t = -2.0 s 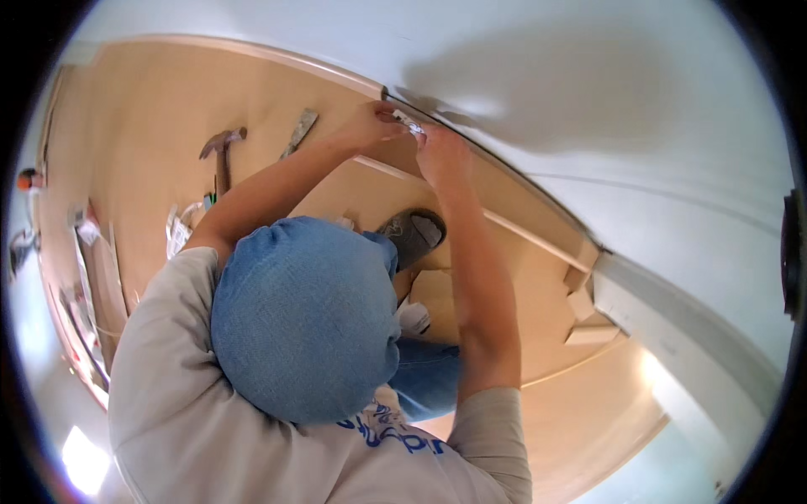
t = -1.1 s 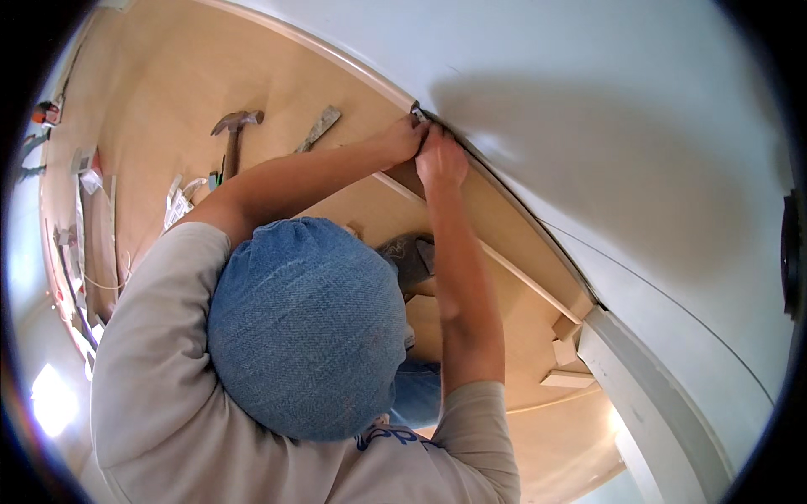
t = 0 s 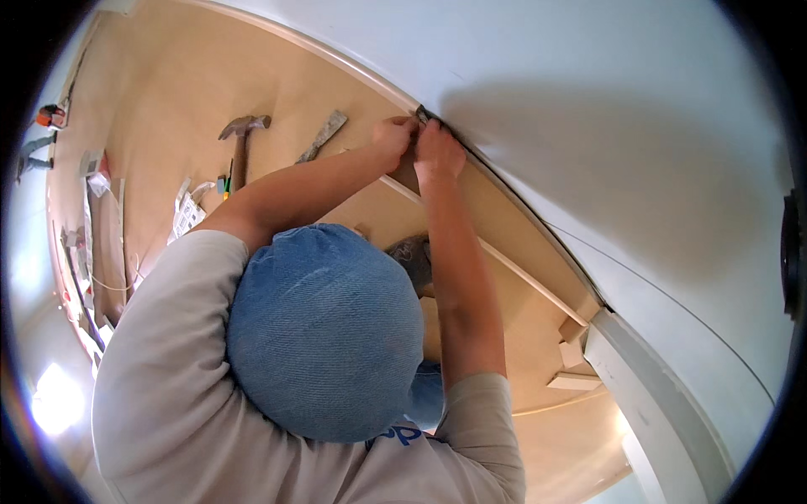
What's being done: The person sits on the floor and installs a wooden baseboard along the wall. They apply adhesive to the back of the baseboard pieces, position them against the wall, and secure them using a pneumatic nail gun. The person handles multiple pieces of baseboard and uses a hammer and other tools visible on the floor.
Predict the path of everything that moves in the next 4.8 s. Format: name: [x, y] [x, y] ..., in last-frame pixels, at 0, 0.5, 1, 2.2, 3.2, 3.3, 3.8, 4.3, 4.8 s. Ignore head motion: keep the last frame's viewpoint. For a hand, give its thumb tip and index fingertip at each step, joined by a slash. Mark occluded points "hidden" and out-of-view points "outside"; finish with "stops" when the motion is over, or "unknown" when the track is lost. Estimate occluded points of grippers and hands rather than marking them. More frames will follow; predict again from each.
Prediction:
small folded white shim: [421, 117] [426, 117] [435, 126] [442, 136] stops
brown and white cardboard scrap: hidden hidden hidden [441, 312] [485, 320] [486, 320] [484, 319] [493, 316] [475, 314]
left hand: [416, 120]/[416, 123] [426, 120]/[423, 122] [432, 122]/[431, 132] [489, 247]/[493, 229] [483, 298]/[482, 286] [482, 299]/[483, 285] [466, 305]/[499, 277] [476, 308]/[486, 291] [470, 300]/[471, 287]
right hand: [422, 126]/[431, 134] [436, 139]/[439, 136] [451, 203]/[467, 189] [444, 310]/[463, 299] [479, 322]/[489, 317] [481, 323]/[492, 317] [488, 317]/[493, 301] [470, 321]/[485, 309] [466, 311]/[472, 303]

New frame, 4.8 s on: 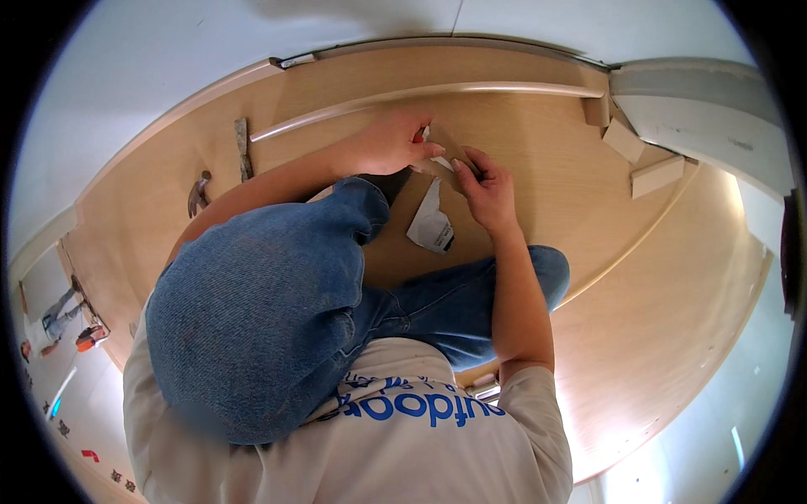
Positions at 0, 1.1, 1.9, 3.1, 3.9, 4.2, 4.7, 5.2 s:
brown and white cardboard scrap: [444, 151] [422, 163] [420, 184] [445, 136] [437, 137] [426, 135] [445, 108] [607, 80]
left hand: [441, 148]/[438, 140] [433, 150]/[422, 164] [414, 186]/[411, 183] [436, 152]/[436, 143] [431, 141]/[433, 161] [428, 147]/[419, 155] [433, 122]/[424, 139] [415, 117]/[421, 112]
right hand: [456, 165]/[457, 154] [441, 175]/[439, 157] [427, 198]/[427, 195] [455, 152]/[455, 143] [443, 148]/[442, 132] [436, 148]/[433, 138] [445, 114]/[441, 123] [607, 77]/[604, 84]

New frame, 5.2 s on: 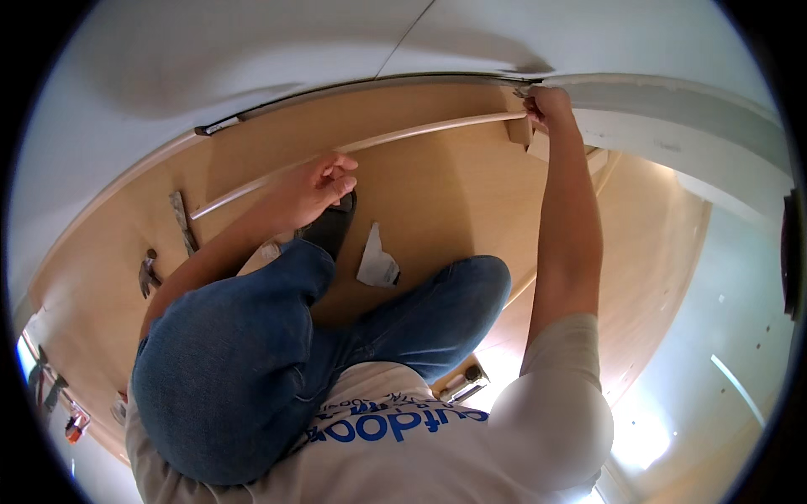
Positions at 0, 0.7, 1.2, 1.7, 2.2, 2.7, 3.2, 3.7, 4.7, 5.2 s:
long wooden baseboard: [363, 144] [363, 144] [363, 144] [362, 134] [378, 96] [356, 91] [329, 96] [330, 85] [342, 84] [348, 87]
brown and white cardboard scrap: [525, 93] [508, 81] stops
left hand: [348, 179]/[351, 169] [315, 168]/[316, 150] [292, 171]/[293, 150] [279, 166]/[277, 139] [294, 130]/[295, 115] [297, 119]/[299, 106] [226, 133]/[244, 137] [224, 115]/[240, 122] [235, 111]/[243, 110] [219, 119]/[230, 125]
right hand: [524, 88]/[522, 94] [515, 80]/[516, 85] [513, 84]/[516, 88] [508, 133]/[525, 137] [464, 78]/[489, 86] [463, 67]/[480, 73] [482, 70]/[491, 77] [484, 69]/[488, 76] [493, 73]/[484, 77] [470, 71]/[464, 77]

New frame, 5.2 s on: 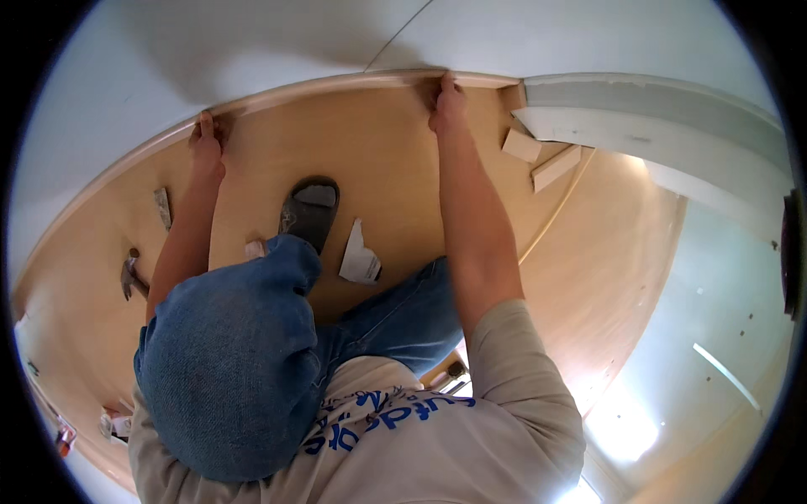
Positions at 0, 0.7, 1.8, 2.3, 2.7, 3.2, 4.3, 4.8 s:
long wooden baseboard: [338, 83] [317, 86] [352, 107] [354, 142] stops
torn white printed card: [359, 258] [359, 258] [359, 258] [351, 261] [394, 209] [387, 200] [394, 208] [364, 202]
left hand: [207, 112]/[217, 119] [204, 115]/[216, 121] [251, 127]/[254, 101] [292, 156]/[293, 137] [374, 205]/[389, 173] [366, 195]/[364, 177] [378, 199]/[371, 192] [374, 188]/[376, 181]
right hand: [451, 73]/[445, 79] [422, 74]/[412, 80] [525, 146]/[536, 148] [353, 263]/[361, 245] [403, 199]/[398, 182] [378, 202]/[387, 177] [386, 194]/[383, 184] [385, 194]/[383, 176]

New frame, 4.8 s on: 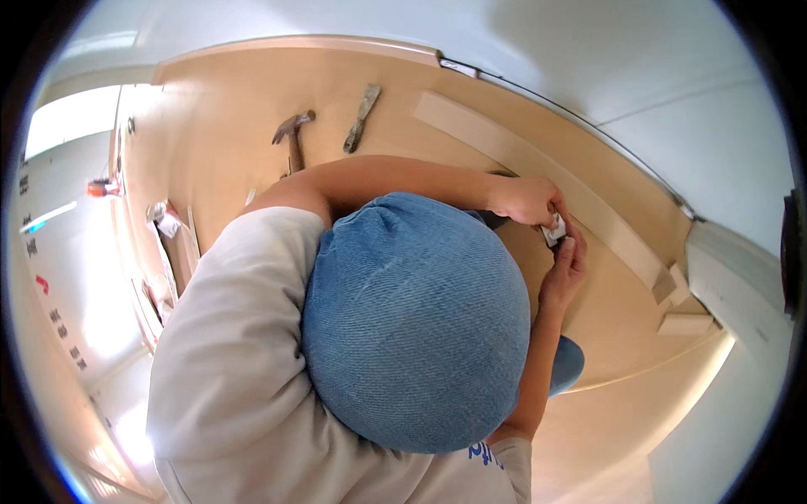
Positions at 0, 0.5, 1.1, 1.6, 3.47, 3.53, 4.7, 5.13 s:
torn white printed card: [554, 229] [552, 228] [552, 228] [561, 229] [581, 221] [576, 220] hidden hidden
cardboard scrap with red edge: hidden hidden hidden hidden [401, 396] [412, 399] [608, 263] [613, 261]
left hand: [561, 228]/[563, 224] [557, 220]/[556, 221] [539, 217]/[542, 214] [544, 213]/[546, 212] [580, 206]/[588, 205] [575, 207]/[587, 205] [618, 259]/[626, 242] [615, 247]/[628, 237]
right hand: [564, 239]/[571, 224] [550, 235]/[560, 229] [539, 231]/[544, 222] [546, 230]/[555, 225] [405, 401]/[402, 399] [408, 403]/[403, 402] [606, 287]/[615, 275] [614, 269]/[623, 263]

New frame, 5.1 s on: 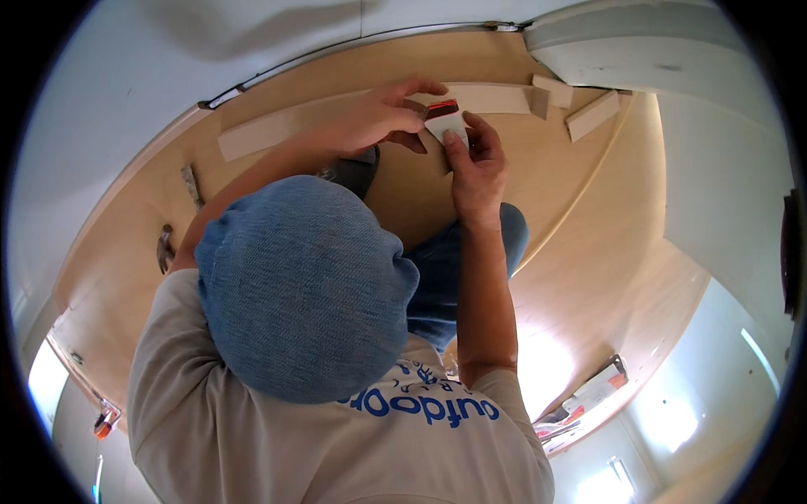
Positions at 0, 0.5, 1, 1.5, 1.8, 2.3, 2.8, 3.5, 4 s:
long wooden baseboard: [353, 110] [353, 110] [353, 110] [353, 110] [353, 110] [353, 110] [405, 81] [426, 13] [411, 17]
cardboard scrap with red edge: [445, 126] [435, 144] [411, 101] [433, 65] [446, 54] [471, 33] [475, 31] hidden hidden
left hand: [431, 116]/[443, 96] [425, 135]/[437, 125] [399, 90]/[408, 82] [417, 71]/[413, 61] [408, 76]/[417, 54] [371, 98]/[378, 71] [351, 124]/[349, 100] [343, 65]/[340, 54] [342, 57]/[340, 46]
right hand: [451, 132]/[459, 119] [439, 145]/[445, 130] [410, 122]/[417, 96] [440, 70]/[432, 71] [445, 51]/[443, 49] [465, 29]/[472, 39] [466, 29]/[478, 37] [421, 40]/[455, 45] [414, 28]/[449, 39]

